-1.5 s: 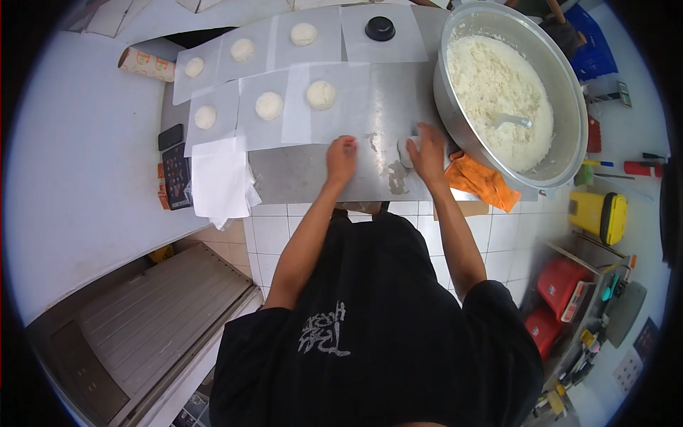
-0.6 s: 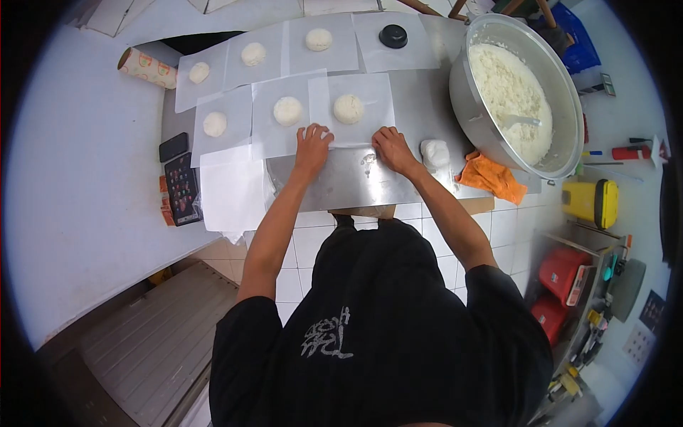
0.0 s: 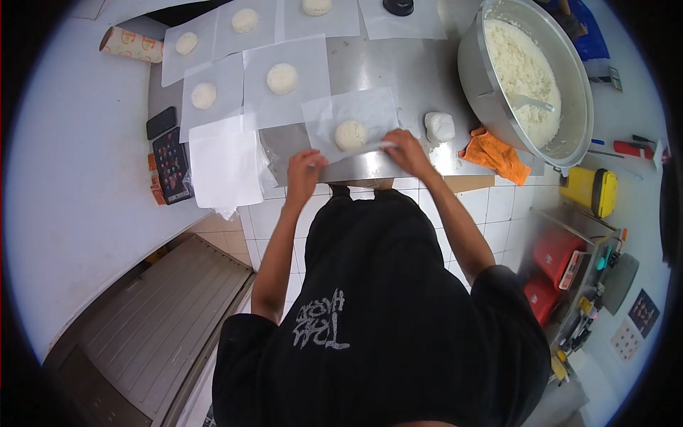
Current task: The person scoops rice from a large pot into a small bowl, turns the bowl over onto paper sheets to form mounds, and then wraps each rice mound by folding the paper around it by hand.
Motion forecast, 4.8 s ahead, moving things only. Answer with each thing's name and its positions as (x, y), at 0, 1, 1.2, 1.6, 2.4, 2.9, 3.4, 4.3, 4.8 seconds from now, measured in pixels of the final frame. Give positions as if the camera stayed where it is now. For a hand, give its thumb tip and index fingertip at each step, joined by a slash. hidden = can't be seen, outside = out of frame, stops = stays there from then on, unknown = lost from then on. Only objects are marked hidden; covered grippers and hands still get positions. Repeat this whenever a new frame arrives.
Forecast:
left hand: (323, 159)/(323, 157) (365, 169)/(367, 143) (367, 170)/(363, 142) unknown
right hand: (384, 145)/(384, 137) (357, 103)/(352, 89) (354, 106)/(346, 93) (353, 108)/(347, 91) (357, 148)/(357, 143) (353, 126)/(352, 121) (354, 139)/(356, 139) (368, 128)/(370, 109) (377, 153)/(375, 141)

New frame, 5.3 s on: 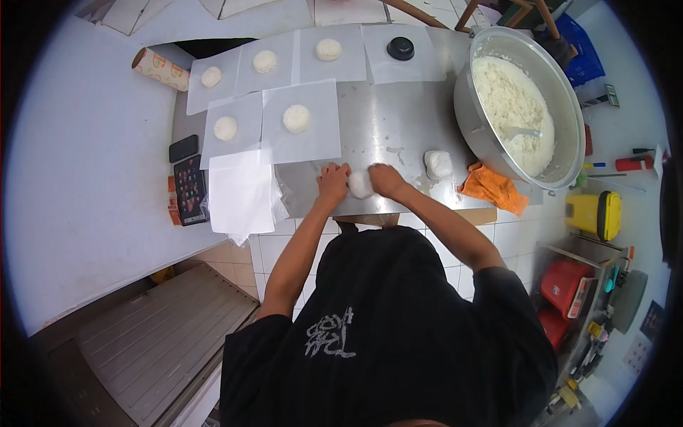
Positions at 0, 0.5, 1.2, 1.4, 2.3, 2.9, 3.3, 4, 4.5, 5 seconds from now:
rice mound with white wrapping paper: (361, 184) (378, 188) (401, 156) (408, 148) stops
rice mound with white wrapping paper: (297, 118) (297, 118) (297, 118) (297, 118) (309, 133) (325, 153) stops
left hand: (344, 181)/(345, 171) (367, 177)/(364, 178) (390, 152)/(374, 149) (323, 163)/(316, 148) (281, 163)/(284, 161) (288, 154)/(284, 163) (284, 148)/(283, 156) (323, 182)/(326, 163) (322, 181)/(331, 161) (324, 186)/(328, 173)
right hand: (372, 177)/(373, 173) (385, 187)/(389, 180) (398, 151)/(409, 133) (363, 142)/(365, 128) (332, 160)/(331, 153) (349, 148)/(356, 150) (354, 169)/(359, 168) (353, 125)/(357, 122) (353, 130)/(347, 113) (319, 158)/(320, 155)

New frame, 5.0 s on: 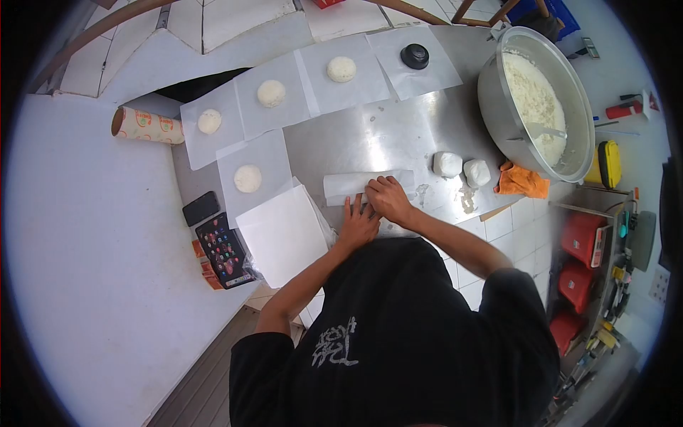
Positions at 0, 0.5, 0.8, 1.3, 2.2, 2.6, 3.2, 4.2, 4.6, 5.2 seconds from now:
rice mound with white wrapping paper: (368, 187) (374, 188) (372, 187) (371, 193) (390, 198) (397, 184) (427, 141) stops
rice mound with white wrapping paper: (248, 178) (248, 178) (248, 178) (248, 178) (248, 178) (248, 178) (245, 177) (265, 173) (358, 183) (373, 196)
left hand: (378, 220)/(380, 207) (372, 195)/(370, 184) (349, 180)/(350, 170) (353, 200)/(353, 191) (375, 189)/(375, 189) (395, 172)/(383, 169) (231, 173)/(216, 191) (253, 202)/(244, 193) (325, 212)/(324, 199) (347, 213)/(343, 209)
right hand: (372, 197)/(373, 193) (388, 193)/(388, 181) (390, 178)/(389, 168) (391, 191)/(388, 187) (388, 203)/(395, 192) (391, 181)/(407, 170) (314, 149)/(322, 148) (296, 156)/(299, 144) (400, 179)/(410, 173) (406, 213)/(405, 202)

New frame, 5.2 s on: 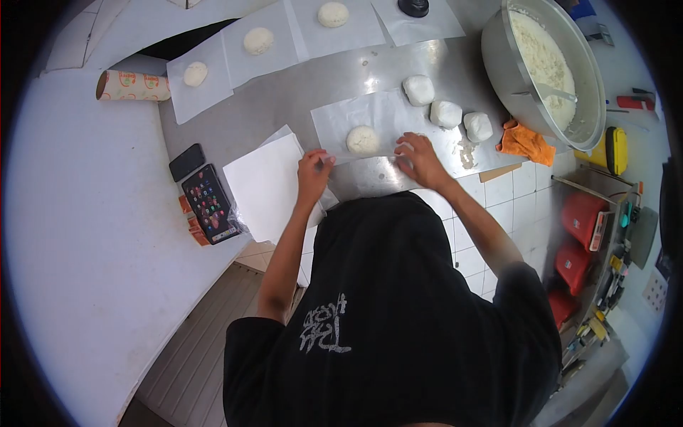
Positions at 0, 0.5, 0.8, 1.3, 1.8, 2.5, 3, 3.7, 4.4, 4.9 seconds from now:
rice mound with white wrapping paper: (363, 141) (359, 140) (361, 138) (359, 137) (359, 137) (358, 141) (369, 144) (366, 142) (364, 146) (371, 160)
left hand: (334, 159)/(330, 155) (348, 152)/(344, 141) (366, 174)/(371, 155) (366, 174)/(377, 156) (365, 174)/(378, 156) (363, 178)/(369, 160) (373, 169)/(369, 139) (346, 126)/(350, 118) (341, 140)/(343, 135) (359, 155)/(360, 144)
right hand: (399, 161)/(398, 149) (399, 132)/(403, 135) (378, 109)/(379, 90) (376, 120)/(375, 93) (384, 110)/(382, 96) (367, 154)/(365, 146) (412, 151)/(409, 144) (384, 141)/(386, 128) (381, 136)/(379, 125) (380, 165)/(379, 157)

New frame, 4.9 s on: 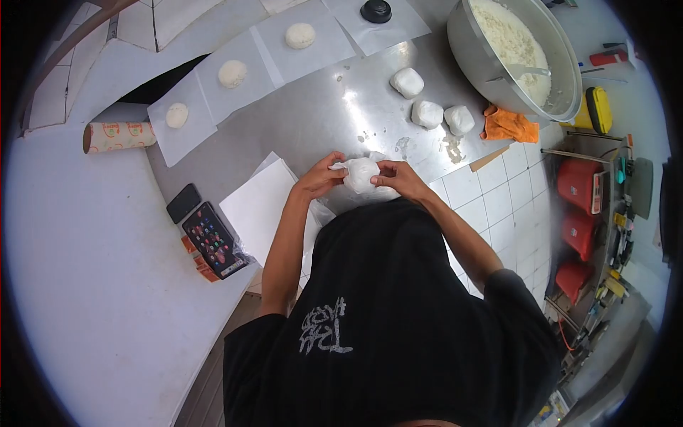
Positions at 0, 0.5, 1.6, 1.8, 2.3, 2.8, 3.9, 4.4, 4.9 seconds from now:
rice mound with white wrapping paper: (361, 174) (372, 160) hidden hidden (398, 99) stops
rice mound with white wrapping paper: (300, 36) (300, 36) (299, 32) (298, 30) (312, 85) (348, 158) (344, 149) stops
left hand: (349, 171)/(348, 159) (362, 154)/(363, 152) (281, 68)/(267, 78) (285, 65)/(279, 71) (301, 135)/(299, 146) (329, 195)/(321, 183) (357, 182)/(359, 160) stops
right hand: (371, 177)/(368, 169) (377, 164)/(385, 150) (307, 70)/(304, 57) (306, 72)/(302, 59) (342, 113)/(341, 109) (372, 179)/(370, 172) (382, 109)/(379, 107) (358, 116)/(346, 102) (334, 130)/(335, 127)

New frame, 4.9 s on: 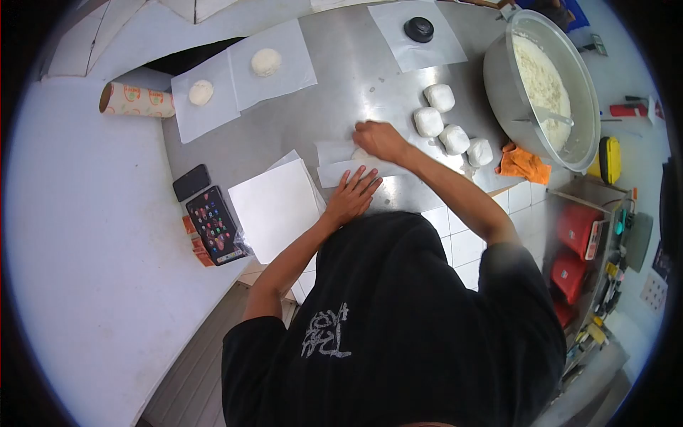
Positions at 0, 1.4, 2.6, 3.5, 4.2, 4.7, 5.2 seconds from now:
rice mound with white wrapping paper: (364, 160) (367, 164) (372, 159) (412, 135) stops
small black bowl: (418, 29) (418, 29) (418, 29) (418, 29) (339, 113) (338, 130) (294, 118)
rice mound with white wrapping paper: (423, 48) (423, 48) (423, 48) (423, 48) (337, 92) (329, 108) (345, 126)
left hand: (371, 196)/(379, 177) (349, 175)/(348, 160) (354, 154)/(349, 146) (418, 126)/(400, 122) (332, 143)/(328, 125) (312, 173)/(319, 155) (325, 187)/(330, 172)
right hand: (360, 140)/(362, 138) (392, 166)/(388, 159) (374, 165)/(381, 152) (409, 45)/(418, 21) (333, 126)/(338, 94) (340, 143)/(331, 113) (295, 137)/(283, 102)

